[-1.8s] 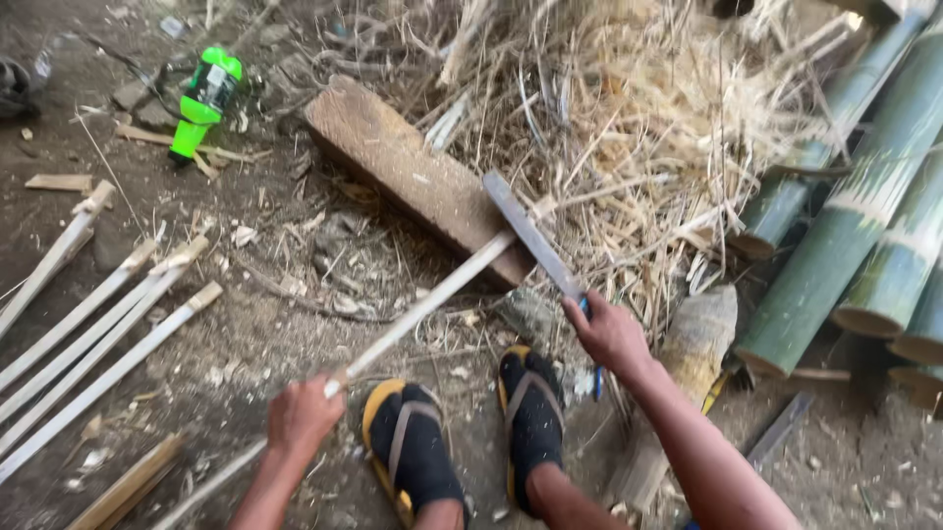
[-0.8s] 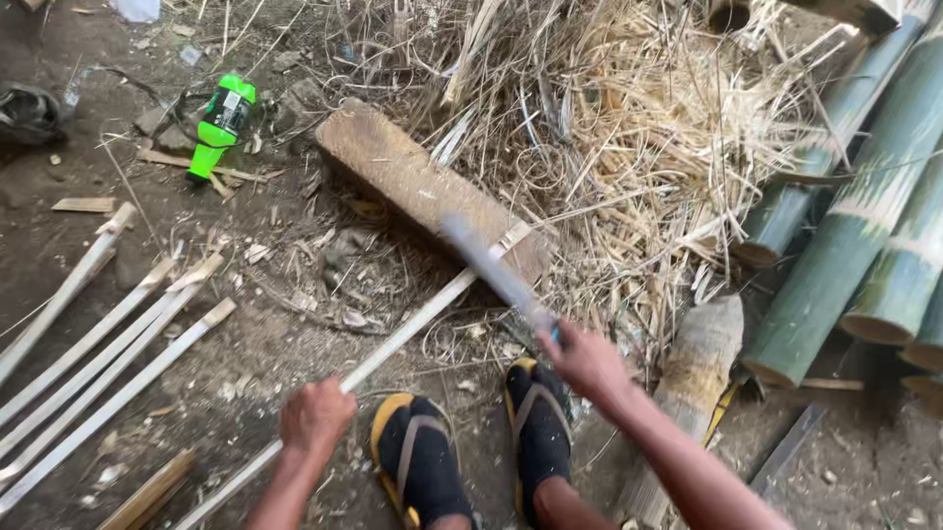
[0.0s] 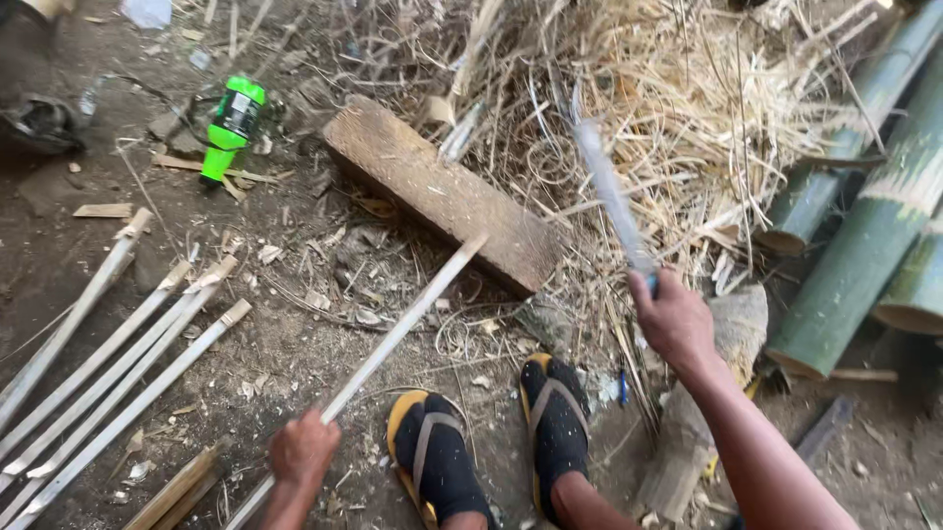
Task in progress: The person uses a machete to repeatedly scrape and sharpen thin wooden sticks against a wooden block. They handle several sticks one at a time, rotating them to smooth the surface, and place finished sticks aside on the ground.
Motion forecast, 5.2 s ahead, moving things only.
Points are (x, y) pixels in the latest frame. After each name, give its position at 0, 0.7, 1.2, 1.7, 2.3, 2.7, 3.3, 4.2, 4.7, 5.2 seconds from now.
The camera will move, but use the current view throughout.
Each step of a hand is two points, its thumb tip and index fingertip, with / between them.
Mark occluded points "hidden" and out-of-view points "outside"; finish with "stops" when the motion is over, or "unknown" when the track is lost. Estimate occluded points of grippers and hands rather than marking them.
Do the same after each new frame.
machete with blue-black handle: (622, 221) (579, 274) (589, 270) (573, 294) (544, 279) (492, 341) (479, 335) (567, 223) (476, 329) (484, 333)
long thin bamboo stick: (327, 415) (332, 336) (407, 290) (446, 271) (510, 237) (520, 250) (497, 261) (488, 262) (499, 250) (515, 240)
left hand: (319, 425)/(312, 409) (334, 353)/(315, 354) (370, 368)/(321, 337) (377, 354)/(368, 349) (367, 376)/(359, 363) (425, 342)/(421, 358) (388, 364)/(376, 376) (377, 387)/(370, 396) (421, 349)/(416, 365) (423, 349)/(415, 360)
right hand: (627, 274)/(641, 299) (577, 338)/(559, 359) (594, 317)/(566, 345) (576, 338)/(558, 361) (564, 328)/(595, 329) (531, 360)/(561, 356) (528, 355)/(559, 348) (592, 267)/(612, 284) (515, 365)/(543, 360) (526, 360)/(557, 351)

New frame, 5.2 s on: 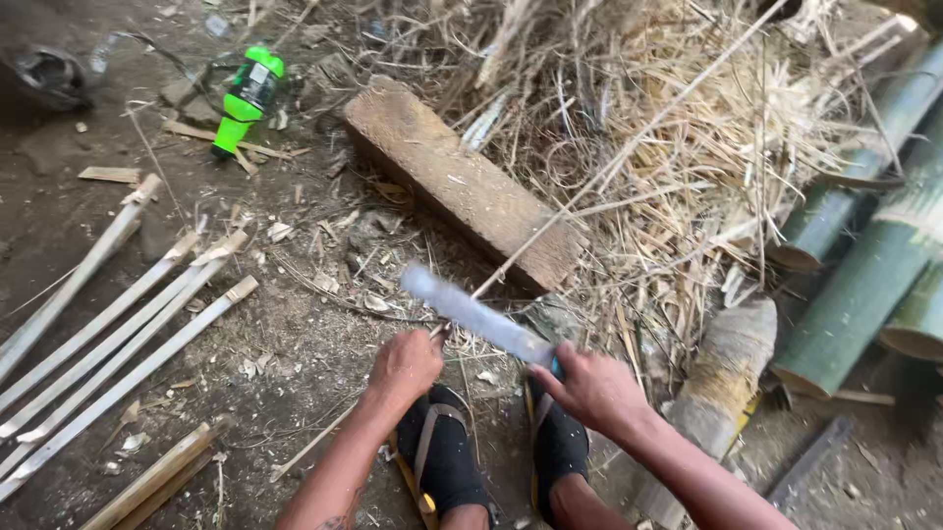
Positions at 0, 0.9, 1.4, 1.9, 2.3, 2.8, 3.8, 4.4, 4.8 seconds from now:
machete with blue-black handle: (498, 328) (513, 316) (549, 258) (475, 330) (477, 324) (511, 273) (575, 239) (536, 242) (532, 260)
long thin bamboo stick: (533, 238) (498, 258) (503, 239) (518, 236) (504, 248) (503, 244) (439, 312) (424, 309) (434, 314)
left hand: (433, 341)/(425, 351) (344, 398)/(342, 405) (404, 349)/(398, 352) (408, 342)/(408, 354) (393, 360)/(392, 370) (405, 357)/(397, 372) (399, 354)/(396, 369) (379, 365)/(362, 384) (474, 277)/(478, 294)
right hand: (539, 358)/(569, 351) (561, 333)/(579, 329) (567, 308)/(585, 321) (517, 361)/(545, 357) (526, 352)/(551, 349) (543, 321)/(569, 332) (594, 280)/(612, 292) (566, 285)/(589, 298) (550, 299)/(568, 321)

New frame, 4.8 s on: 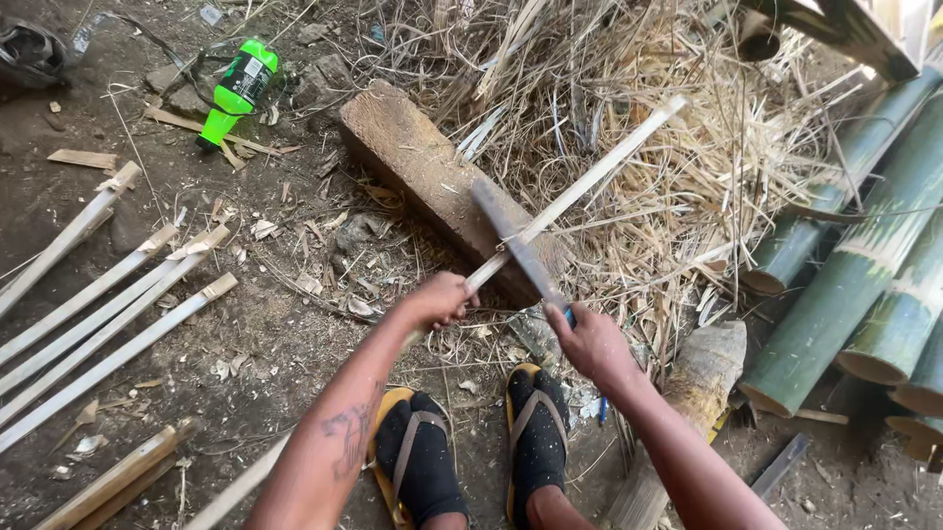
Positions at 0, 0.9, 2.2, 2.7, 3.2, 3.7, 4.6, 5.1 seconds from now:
machete with blue-black handle: (533, 271) (490, 312) (603, 244) (609, 233) (627, 238) (478, 329) (527, 282) (523, 296)
long thin bamboo stick: (430, 318) (397, 347) (353, 344) (352, 352) (355, 352) (404, 325) (385, 339) (366, 350)
left hand: (473, 284)/(475, 301) (409, 341)/(398, 345) (337, 358)/(330, 374) (327, 376)/(317, 397) (333, 376)/(326, 389) (404, 328)/(400, 345) (370, 349)/(364, 363) (335, 374)/(331, 381)
right hand: (549, 311)/(565, 333) (520, 355)/(545, 359) (621, 289)/(631, 314) (617, 276)/(630, 302) (637, 279)/(643, 307) (518, 366)/(542, 371) (557, 334)/(570, 345) (568, 333)/(583, 331)

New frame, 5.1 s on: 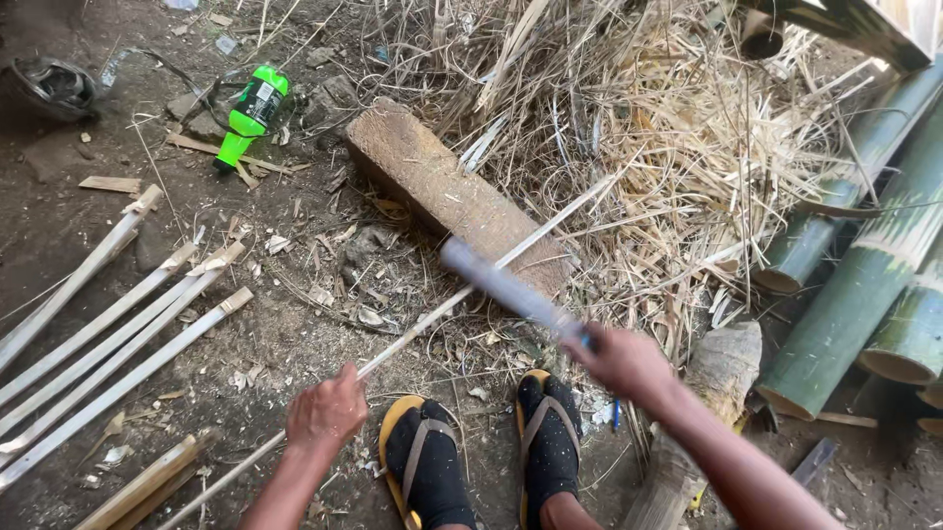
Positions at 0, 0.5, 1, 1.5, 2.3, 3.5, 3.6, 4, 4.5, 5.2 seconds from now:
machete with blue-black handle: (528, 303) (581, 266) (511, 308) (514, 324) (623, 244) (632, 236) (629, 294) (575, 328) (622, 316) (622, 316)
long thin bamboo stick: (377, 361) (396, 346) (404, 350) (399, 347) (315, 409) (356, 379) (348, 375) (346, 336) (336, 391) (563, 171)
left hand: (347, 385)/(344, 392) (378, 370)/(376, 377) (397, 360)/(391, 380) (358, 391)/(358, 406) (294, 428)/(289, 425) (387, 359)/(382, 370) (390, 347)/(384, 364) (425, 288)/(403, 251) (443, 339)/(433, 343) (568, 321)/(549, 293)
right hand: (573, 339)/(588, 336) (607, 316)/(621, 330) (543, 352)/(562, 354) (553, 359)/(571, 357) (630, 291)/(639, 312) (644, 276)/(647, 306) (631, 302)/(629, 340) (579, 358)/(561, 383) (618, 324)/(661, 295) (527, 339)/(536, 312)

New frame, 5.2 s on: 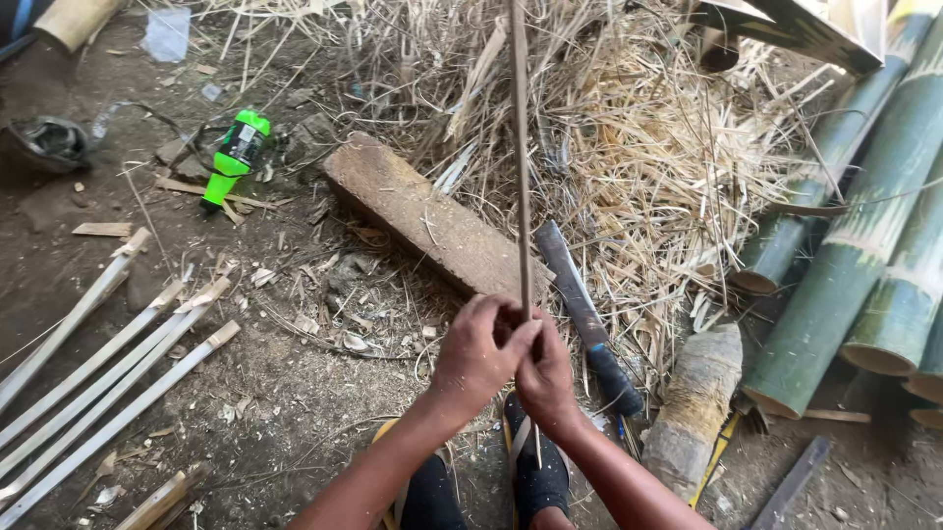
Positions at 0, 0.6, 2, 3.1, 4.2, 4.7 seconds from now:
machete with blue-black handle: (585, 319) (585, 319) (538, 290) (480, 334) (476, 310) (468, 312)
long thin bamboo stick: (522, 177) (520, 218) (369, 319) (394, 353) (375, 359) (382, 355)
left hand: (536, 320)/(517, 294) (451, 291)/(452, 293) (403, 305)/(395, 300) (397, 350)/(396, 358) (376, 365)/(369, 376) (392, 355)/(383, 361)
right hand: (501, 340)/(509, 313) (519, 342)/(524, 318) (558, 357)/(586, 338) (534, 364)/(559, 353) (522, 365)/(545, 352) (508, 358)/(529, 354)

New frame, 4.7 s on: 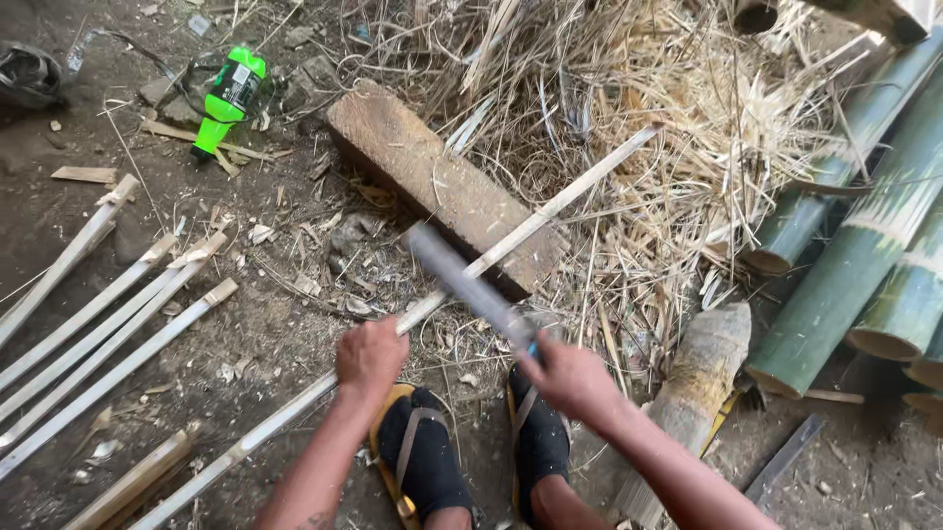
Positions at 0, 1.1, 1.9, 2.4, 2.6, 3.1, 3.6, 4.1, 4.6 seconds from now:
machete with blue-black handle: (489, 305) (551, 258) (500, 315) (573, 248) (525, 285) (485, 318) (552, 257) (497, 327) (598, 253)
long thin bamboo stick: (383, 339) (371, 348) (356, 372) (312, 375) (345, 372) (341, 373) (332, 372) (341, 373) (319, 373)
left hand: (394, 339)/(384, 345) (337, 370)/(337, 359) (372, 350)/(374, 348) (330, 376)/(332, 371) (355, 367)/(352, 375) (352, 361)/(353, 359) (388, 344)/(373, 346) (370, 356)/(362, 366) (341, 369)/(332, 372)
right hand: (520, 351)/(539, 347) (576, 308)/(599, 314) (549, 342)/(567, 343) (592, 300)/(614, 309) (551, 333)/(569, 331) (522, 357)/(543, 350) (563, 322)/(574, 336) (545, 361)/(564, 345) (612, 311)/(624, 307)

